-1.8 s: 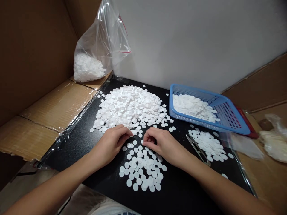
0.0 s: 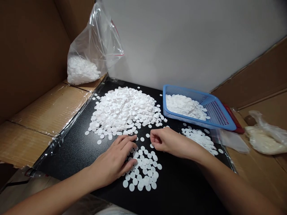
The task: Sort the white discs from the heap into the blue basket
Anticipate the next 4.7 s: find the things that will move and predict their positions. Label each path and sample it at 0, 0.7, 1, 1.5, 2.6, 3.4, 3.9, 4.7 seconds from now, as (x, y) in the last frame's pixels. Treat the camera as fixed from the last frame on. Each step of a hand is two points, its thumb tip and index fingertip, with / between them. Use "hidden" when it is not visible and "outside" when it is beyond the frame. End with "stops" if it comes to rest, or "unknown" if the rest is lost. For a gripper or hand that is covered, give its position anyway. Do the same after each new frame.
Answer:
left hand: (135, 160)/(137, 152) (137, 169)/(142, 155) (127, 144)/(133, 133) (123, 140)/(125, 141) (127, 136)/(127, 139) (125, 138)/(128, 140) (128, 138)/(128, 142) (115, 141)/(120, 140)
right hand: (155, 145)/(157, 147) (140, 132)/(140, 133) (136, 145)/(138, 144) (138, 149)/(146, 147) (140, 132)/(141, 135) (143, 134)/(143, 138) (143, 129)/(141, 134) (136, 134)/(136, 138)

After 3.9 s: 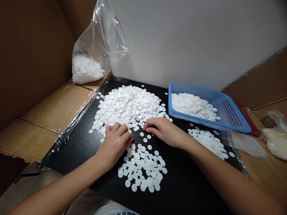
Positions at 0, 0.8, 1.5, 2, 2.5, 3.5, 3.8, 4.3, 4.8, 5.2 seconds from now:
left hand: (131, 137)/(131, 141) (118, 139)/(122, 139) (122, 141)/(121, 145) (115, 137)/(121, 138) (120, 154)/(129, 152) (131, 144)/(129, 146) (126, 132)/(128, 134) (129, 134)/(127, 137) (128, 140)/(126, 143) (121, 132)/(127, 131)
right hand: (147, 129)/(144, 133) (140, 133)/(139, 138) (128, 139)/(130, 144) (141, 132)/(139, 135) (142, 140)/(138, 145) (141, 141)/(142, 144) (138, 130)/(137, 131) (140, 131)/(141, 136) (141, 130)/(139, 132) (141, 129)/(143, 133)

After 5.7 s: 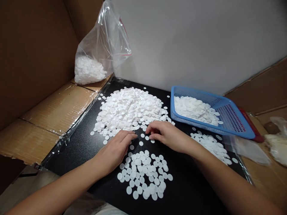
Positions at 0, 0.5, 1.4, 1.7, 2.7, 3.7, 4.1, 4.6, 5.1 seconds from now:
left hand: (126, 144)/(139, 139) (141, 164)/(150, 153) (131, 145)/(140, 144) (130, 148)/(142, 145) (141, 152)/(146, 145) (135, 146)/(139, 145) (139, 142)/(137, 137) (136, 138)/(135, 133) (121, 135)/(132, 138)
right hand: (149, 136)/(147, 136) (147, 131)/(147, 133) (145, 133)/(144, 135) (142, 137)/(143, 140) (148, 133)/(151, 135) (143, 134)/(145, 137) (137, 135)/(140, 136) (137, 134)/(140, 136) (147, 131)/(144, 134)

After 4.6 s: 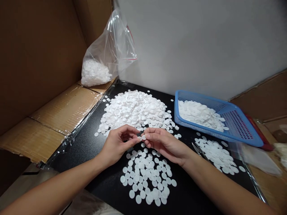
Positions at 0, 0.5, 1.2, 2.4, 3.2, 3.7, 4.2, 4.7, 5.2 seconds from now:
left hand: (141, 140)/(139, 135) (126, 137)/(136, 140) (130, 134)/(136, 137) (130, 131)/(134, 126) (135, 129)/(134, 131) (132, 133)/(132, 135) (128, 129)/(131, 130) (143, 166)/(144, 148) (144, 173)/(151, 157)
right hand: (142, 136)/(145, 138) (151, 134)/(148, 136) (147, 128)/(146, 132) (138, 130)/(135, 133) (154, 135)/(154, 139) (146, 137)/(147, 142) (144, 133)/(141, 136) (144, 128)/(142, 130) (146, 127)/(144, 131)

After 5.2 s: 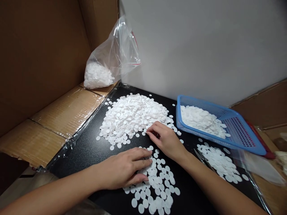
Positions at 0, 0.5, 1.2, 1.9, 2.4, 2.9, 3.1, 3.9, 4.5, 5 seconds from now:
left hand: (148, 180)/(154, 163) (136, 144)/(139, 143) (138, 138)/(137, 141) (121, 136)/(126, 137) (128, 143)/(127, 142) (135, 154)/(134, 152) (133, 146)/(133, 146) (129, 133)/(128, 135) (139, 147)/(140, 150) (137, 143)/(140, 145)
right hand: (150, 131)/(147, 135) (149, 132)/(147, 134) (150, 135)/(150, 139) (149, 144)/(149, 146) (144, 134)/(143, 136) (139, 143)/(142, 145) (141, 150)/(144, 153) (131, 136)/(133, 139) (147, 144)/(149, 146) (152, 146)/(152, 148)

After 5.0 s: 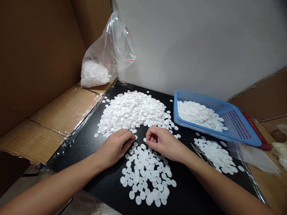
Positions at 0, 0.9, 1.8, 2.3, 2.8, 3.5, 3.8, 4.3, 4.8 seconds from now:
left hand: (133, 139)/(136, 141) (154, 181)/(159, 153) (131, 132)/(129, 137) (131, 135)/(134, 137) (134, 140)/(131, 135) (133, 140)/(131, 139) (133, 137)/(131, 141) (134, 136)/(134, 139) (134, 139)/(136, 143)
right hand: (148, 142)/(148, 143) (154, 134)/(154, 136) (138, 129)/(138, 135) (141, 130)/(137, 123) (144, 136)/(140, 131) (146, 137)/(143, 139) (147, 136)/(146, 139) (153, 139)/(153, 137) (147, 139)/(148, 143)

